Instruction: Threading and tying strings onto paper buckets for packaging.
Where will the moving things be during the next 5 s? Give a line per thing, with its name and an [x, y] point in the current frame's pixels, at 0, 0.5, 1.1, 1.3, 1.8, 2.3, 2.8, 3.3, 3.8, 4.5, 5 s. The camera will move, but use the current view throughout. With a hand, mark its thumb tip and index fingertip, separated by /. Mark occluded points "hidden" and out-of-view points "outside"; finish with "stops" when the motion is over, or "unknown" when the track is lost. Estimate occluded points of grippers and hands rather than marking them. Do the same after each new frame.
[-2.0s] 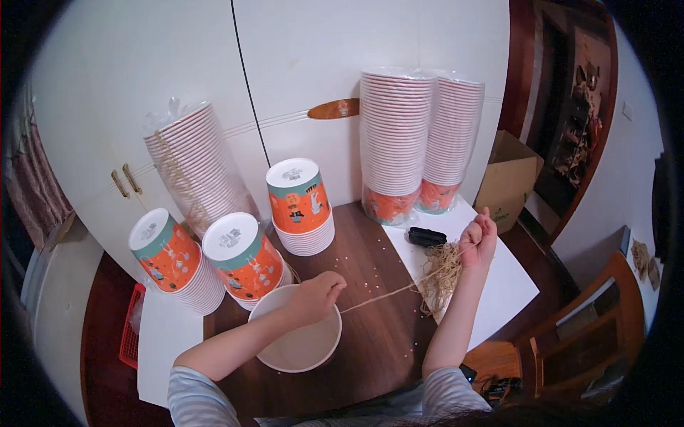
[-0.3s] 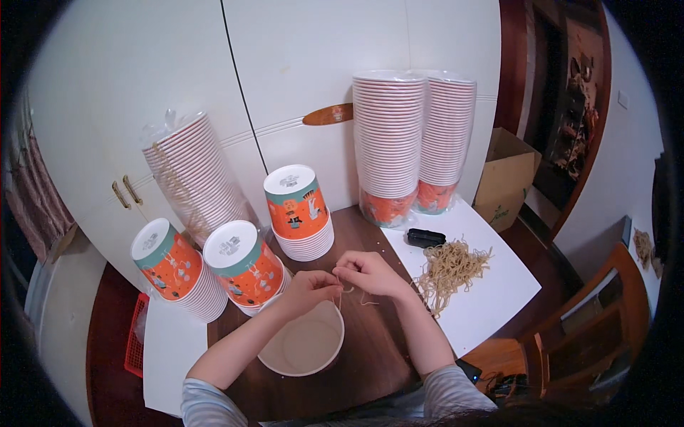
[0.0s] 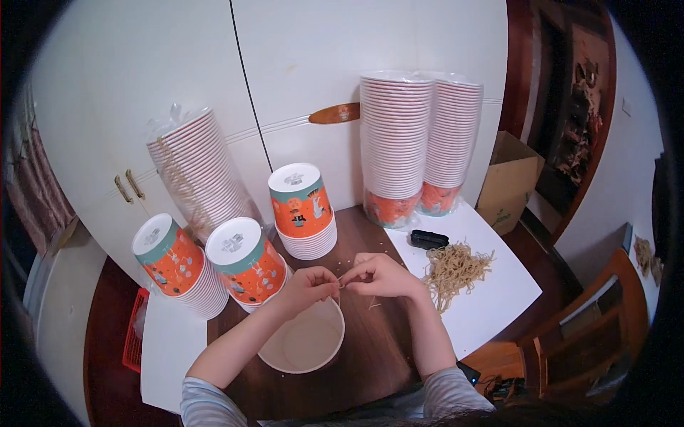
left hand: [337, 286]/[338, 286] [334, 287]/[334, 286] [335, 290]/[330, 284] [333, 288]/[329, 282] [328, 299]/[326, 295] [333, 300]/[331, 294] [331, 298]/[330, 294] [332, 293]/[332, 290] [336, 295]/[331, 294] [335, 295]/[334, 292] [333, 295]/[332, 279]
right hand: [354, 287]/[344, 281] [348, 297]/[345, 293] [337, 294]/[337, 285] [337, 291]/[338, 285] [341, 289]/[343, 289] stops

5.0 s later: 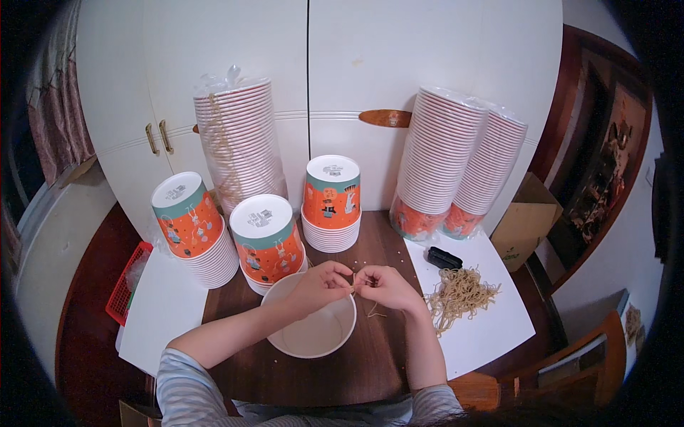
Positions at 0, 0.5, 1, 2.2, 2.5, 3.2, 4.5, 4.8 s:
left hand: [349, 291]/[350, 275] [350, 290]/[351, 274] [352, 288]/[353, 273] [352, 288]/[351, 287] [347, 286]/[347, 284] [354, 286]/[353, 287] [347, 275]/[344, 274] [352, 287]/[350, 285]
right hand: [358, 288]/[359, 288] [361, 287]/[360, 280] [363, 291]/[359, 282] [364, 284]/[363, 282] [363, 287]/[361, 286] [364, 284]/[362, 282] [356, 287]/[358, 286] [373, 290]/[374, 289]

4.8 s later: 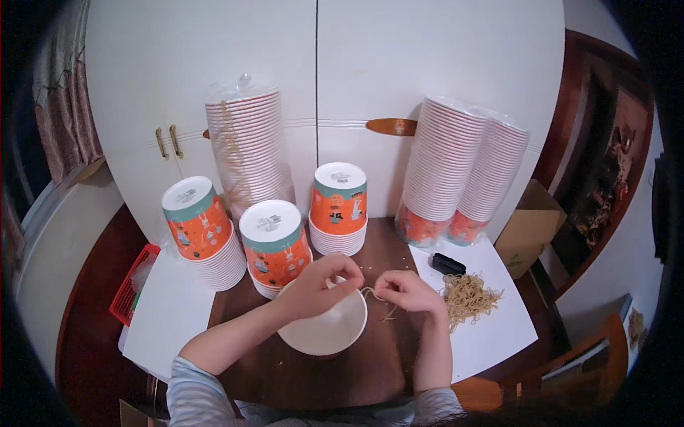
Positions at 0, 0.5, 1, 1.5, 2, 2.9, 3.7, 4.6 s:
piece of twine: [373, 292] [391, 305] [378, 355] [359, 377] [351, 390] [361, 400] [366, 403] [343, 399]
left hand: [359, 289]/[356, 287] [119, 386]/[192, 419] [119, 377]/[185, 408] [199, 377]/[227, 405] [335, 394]/[336, 386] [338, 394]/[336, 393] [327, 380]/[327, 375] [324, 380]/[332, 382]
right hand: [378, 293]/[379, 293] [394, 304]/[396, 305] [357, 367]/[356, 363] [332, 386]/[334, 383] [339, 402]/[337, 399] [344, 419]/[336, 412] outside/[341, 426] [337, 388]/[336, 378]

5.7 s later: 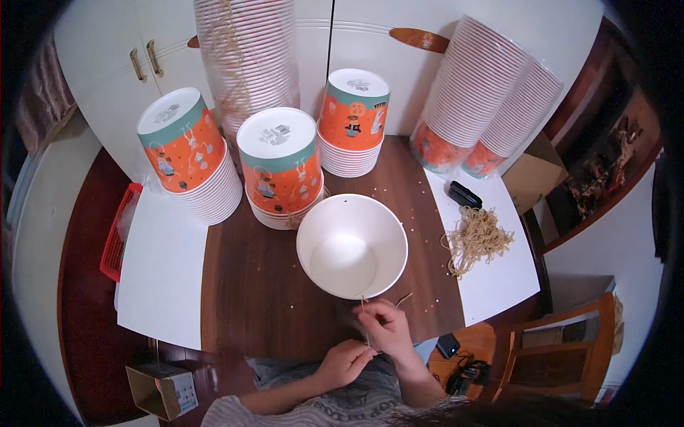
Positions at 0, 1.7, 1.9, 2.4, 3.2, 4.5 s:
orange paper bucket with white inside: [352, 247] [386, 221] [389, 218] [383, 216] stops
piece of twine: [368, 333] [459, 260] [458, 254] [424, 205] [402, 220] [398, 220]
left hand: [372, 355]/[373, 351] [375, 213]/[380, 208] [374, 221]/[382, 214] [372, 227]/[379, 219] [374, 236]/[382, 220] [373, 234]/[381, 221]
right hand: [359, 315]/[359, 314] [480, 273]/[481, 257] [471, 248]/[467, 235] [431, 209]/[427, 199] [411, 226]/[409, 219] [406, 229]/[406, 220]

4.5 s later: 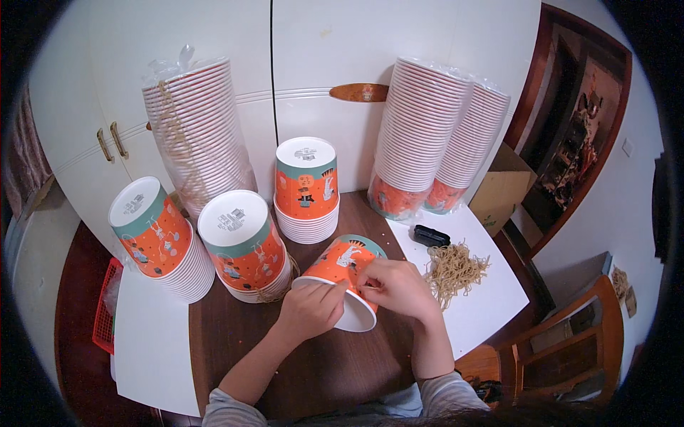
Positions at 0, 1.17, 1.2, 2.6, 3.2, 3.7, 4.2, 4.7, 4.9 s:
orange paper bucket with white inside: [342, 279] [341, 278] [341, 278] [340, 279] [340, 270] [339, 265] [349, 334] [346, 342] [346, 342]
piece of twine: [358, 282] [359, 284] [359, 284] [345, 288] [331, 280] [330, 278] [330, 285] [339, 295] [339, 286]
left hand: [337, 298]/[342, 286] [339, 299]/[343, 284] [338, 298]/[343, 284] [340, 288]/[343, 285] [319, 282]/[321, 284] [321, 286]/[322, 287] [307, 286]/[313, 289] [323, 284]/[325, 286] [328, 288]/[330, 283]
right hand: [367, 289]/[366, 281] [364, 290]/[362, 285] [364, 289]/[363, 284] [352, 285]/[352, 279] [359, 291]/[366, 270] [369, 269]/[378, 259] [372, 290]/[383, 290] [357, 293]/[357, 279] [351, 291]/[346, 282]

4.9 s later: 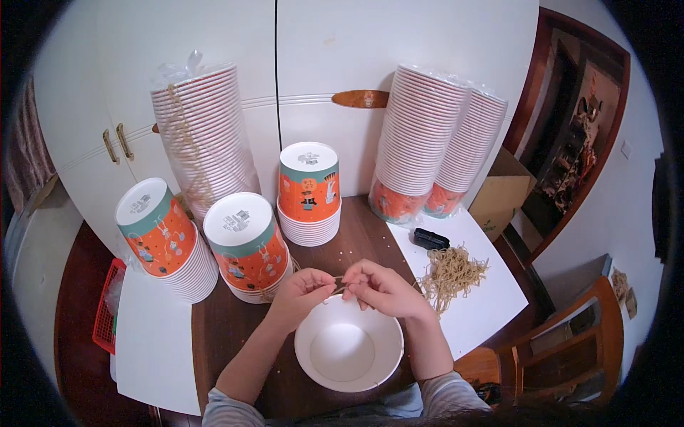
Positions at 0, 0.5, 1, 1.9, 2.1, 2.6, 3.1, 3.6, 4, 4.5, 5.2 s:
piece of twine: [341, 286] [350, 316] [353, 315] [340, 290] [340, 290] [343, 288] [332, 306] [331, 304] [327, 305] [332, 294] [332, 292]
left hand: [330, 288]/[332, 283] [329, 288]/[332, 284] [327, 286]/[333, 279] [333, 295]/[336, 289] [336, 296]/[337, 292] [330, 291]/[332, 289] [325, 294]/[323, 287] [328, 299]/[322, 275] [320, 298]/[318, 274] [323, 305]/[318, 304] [319, 302]/[317, 299]
right hand: [353, 290]/[347, 282] [350, 292]/[349, 282] [348, 295]/[350, 291] [345, 289]/[339, 288] [346, 289]/[339, 288] [342, 294]/[345, 288] [339, 313]/[339, 305] [333, 305]/[328, 297] [335, 303]/[332, 297] [336, 296]/[335, 291] [334, 295]/[335, 291]

